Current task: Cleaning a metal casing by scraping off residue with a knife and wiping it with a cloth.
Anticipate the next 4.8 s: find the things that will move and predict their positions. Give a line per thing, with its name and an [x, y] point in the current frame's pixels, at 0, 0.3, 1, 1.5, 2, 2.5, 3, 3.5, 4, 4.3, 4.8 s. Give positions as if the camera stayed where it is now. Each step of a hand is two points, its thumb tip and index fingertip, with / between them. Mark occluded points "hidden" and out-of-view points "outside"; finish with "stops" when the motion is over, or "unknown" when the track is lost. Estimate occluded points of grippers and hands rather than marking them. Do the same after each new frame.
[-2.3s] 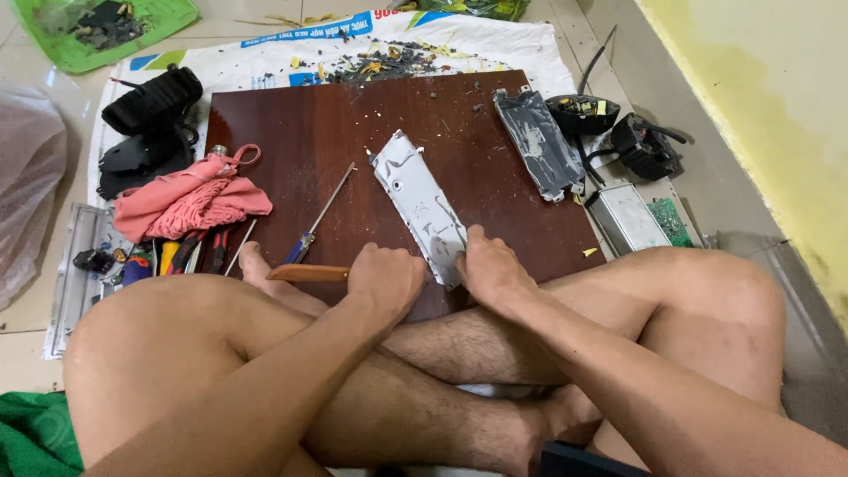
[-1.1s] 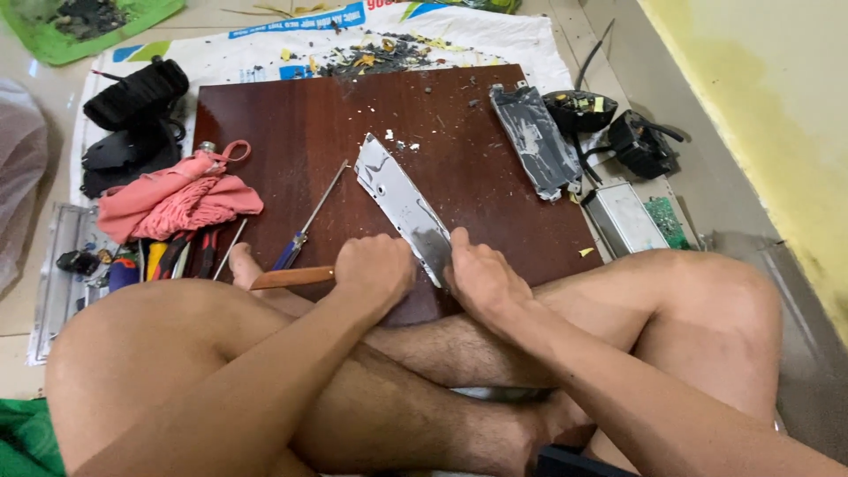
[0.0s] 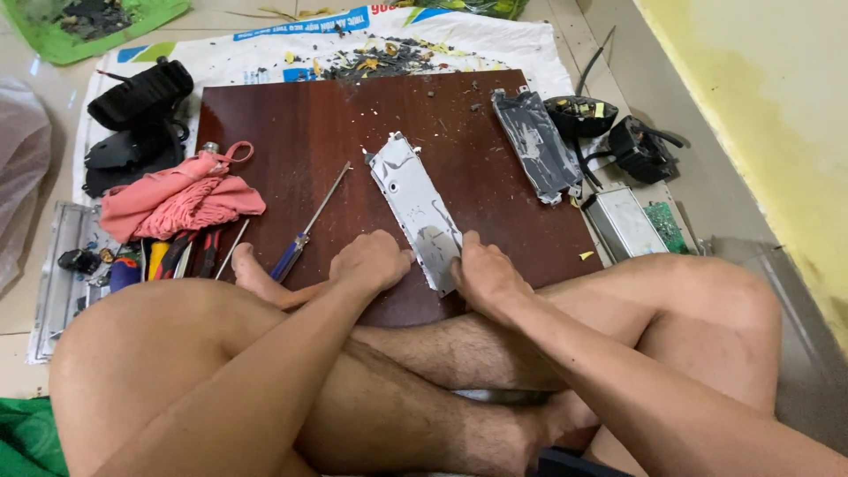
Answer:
wooden-handled knife: [334, 284] [331, 284] [313, 270] [303, 254] [338, 265] [354, 269] [329, 266] [305, 251] [300, 252] [313, 252] [334, 266]
flat silver metal casing plate: [417, 215] [419, 213] [449, 209] [441, 239] [441, 261] [432, 261] [409, 260] [434, 233] [427, 244] [450, 245] [421, 252]
left hand: [403, 255]/[386, 263] [405, 248]/[382, 254] [375, 240]/[364, 239] [364, 235]/[362, 247] [390, 243]/[392, 255] [404, 249]/[407, 258] [377, 246]/[382, 256] [358, 229]/[359, 239] [354, 225]/[350, 225] [368, 217]/[361, 221] [394, 245]/[391, 251]
right hand: [449, 267]/[463, 261] [450, 265]/[463, 260] [409, 260]/[428, 289] [456, 266]/[444, 210] [434, 299]/[451, 245] [436, 296]/[452, 245] [482, 274]/[491, 265] [504, 255]/[511, 248] [464, 266]/[485, 248] [399, 284]/[412, 311] [436, 313]/[485, 270]

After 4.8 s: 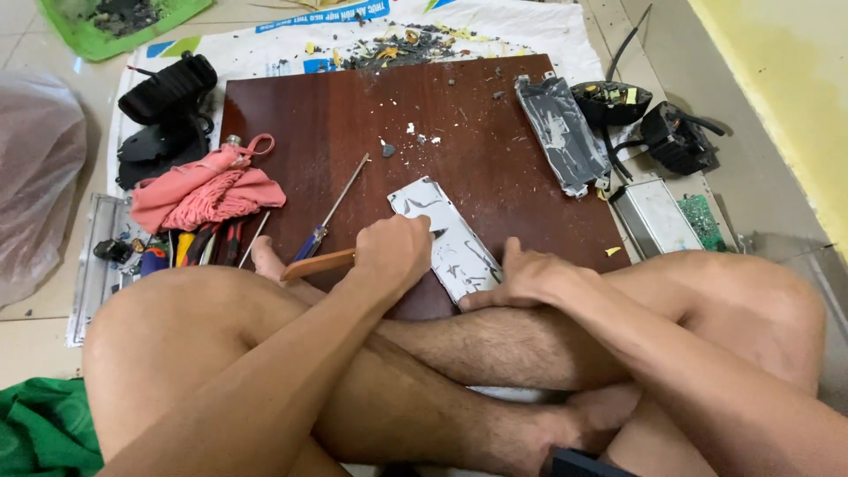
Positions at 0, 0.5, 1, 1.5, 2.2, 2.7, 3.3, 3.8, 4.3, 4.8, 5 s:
wooden-handled knife: [359, 254] [344, 251] [358, 262] [362, 251] [370, 261] [368, 267] [358, 255] [336, 246] [348, 257] [370, 271] [360, 268]
flat silver metal casing plate: [445, 241] [418, 232] [413, 231] [415, 227] [409, 224] [404, 223] [404, 229] [401, 231] [403, 236] [396, 224] [393, 226]
left hand: [418, 234]/[416, 240] [390, 229]/[392, 235] [410, 240]/[414, 245] [411, 234]/[415, 240] [422, 249]/[422, 255] [422, 253]/[423, 256] [407, 239]/[405, 244] [384, 223]/[380, 228] [396, 241]/[398, 247] [420, 261]/[422, 268] [409, 256]/[408, 264]
right hand: [460, 303]/[510, 261] [438, 299]/[483, 257] [445, 307]/[477, 260] [447, 304]/[478, 256] [441, 305]/[474, 258] [437, 305]/[473, 257] [436, 306]/[470, 259] [435, 305]/[469, 258] [454, 305]/[472, 259] stops

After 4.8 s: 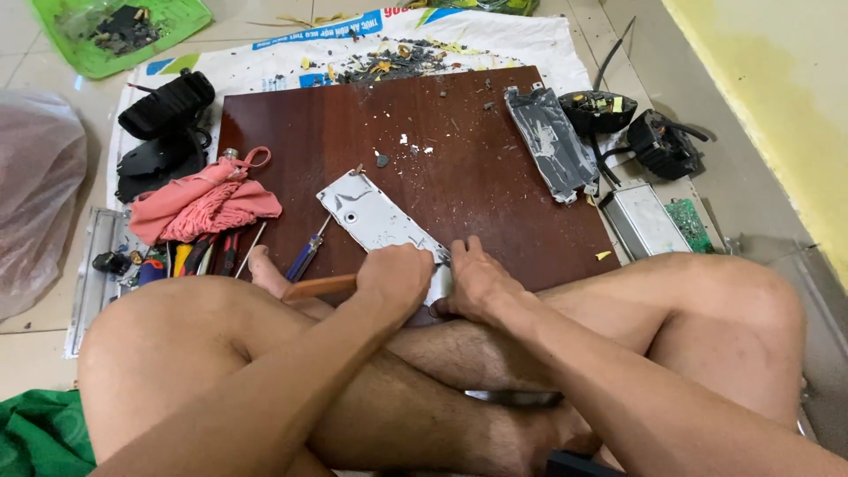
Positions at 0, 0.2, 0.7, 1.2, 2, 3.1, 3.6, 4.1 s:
wooden-handled knife: [360, 281] [351, 278] [349, 272] [363, 282] [366, 283] [368, 278] [345, 261] [348, 278]
flat silver metal casing plate: [386, 233] [383, 235] [384, 233] [378, 236] [382, 231] [395, 218] [399, 225] [410, 220]
left hand: [410, 269]/[412, 276] [399, 264]/[398, 272] [397, 257]/[398, 261] [412, 270]/[410, 279] [419, 270]/[417, 275] [422, 264]/[421, 272] [396, 270]/[399, 275] [404, 276]/[400, 283]
right hand: [440, 311]/[459, 263] [439, 311]/[459, 262] [439, 310]/[459, 262] [443, 307]/[458, 262] [436, 309]/[459, 264] [436, 303]/[461, 265] [450, 260]/[462, 278] [446, 264]/[460, 277]

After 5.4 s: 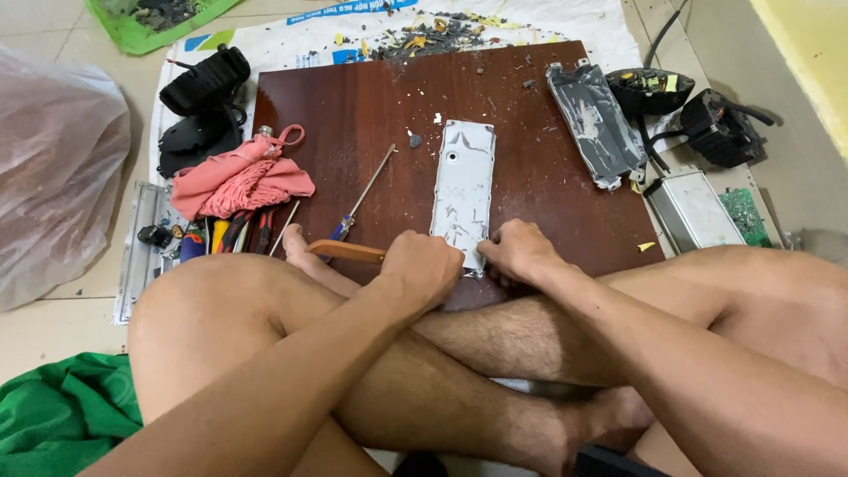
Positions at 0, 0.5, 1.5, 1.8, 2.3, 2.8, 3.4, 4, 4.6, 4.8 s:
wooden-handled knife: [386, 257] [381, 261] [352, 244] [356, 231] [349, 225] [360, 231] [361, 224] [375, 242] [326, 225] [315, 228]
flat silver metal casing plate: [462, 197] [487, 194] [486, 195] [490, 195] [497, 237] [496, 242] [495, 243] [492, 244] [521, 242] [530, 230]
left hand: [439, 266]/[435, 274] [438, 269]/[432, 276] [401, 227]/[395, 230] [405, 208]/[400, 216] [396, 207]/[394, 214] [401, 205]/[402, 211] [409, 201]/[406, 206] [423, 221]/[416, 227] [388, 215]/[382, 221] [390, 228]/[388, 233]
right hand: [482, 251]/[488, 269] [491, 248]/[495, 271] [521, 223]/[530, 188] [496, 255]/[521, 222] [484, 266]/[503, 213] [475, 271]/[497, 222] [475, 272]/[496, 224] [476, 273]/[495, 225] [500, 269]/[490, 216] [496, 260]/[532, 267]

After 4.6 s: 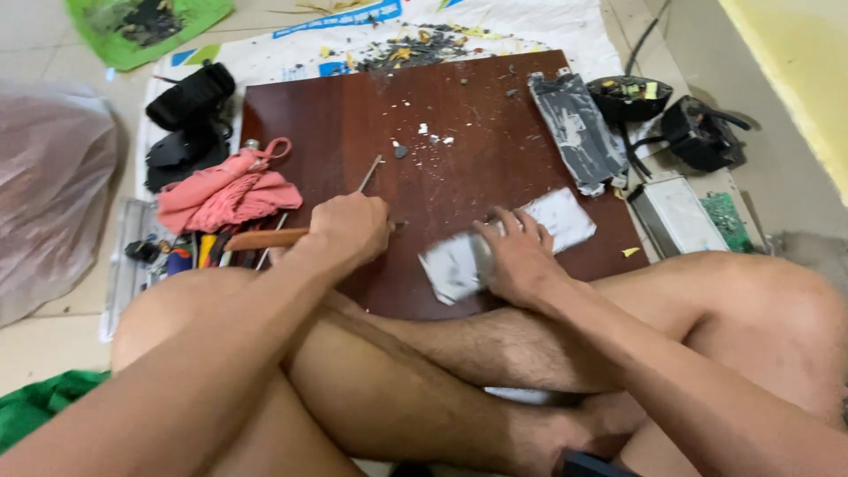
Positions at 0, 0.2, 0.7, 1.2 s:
wooden-handled knife: [311, 236] [299, 240] [366, 268] [359, 272]
flat silver metal casing plate: [506, 246] [515, 234] [502, 234] [494, 231]
left hand: [373, 225]/[367, 230] [375, 238]/[374, 243] [428, 266]/[430, 263] [408, 261]/[405, 263]
right hand: [486, 274]/[476, 222] [482, 266]/[518, 271] [510, 246]/[531, 248] [484, 282]/[480, 215]

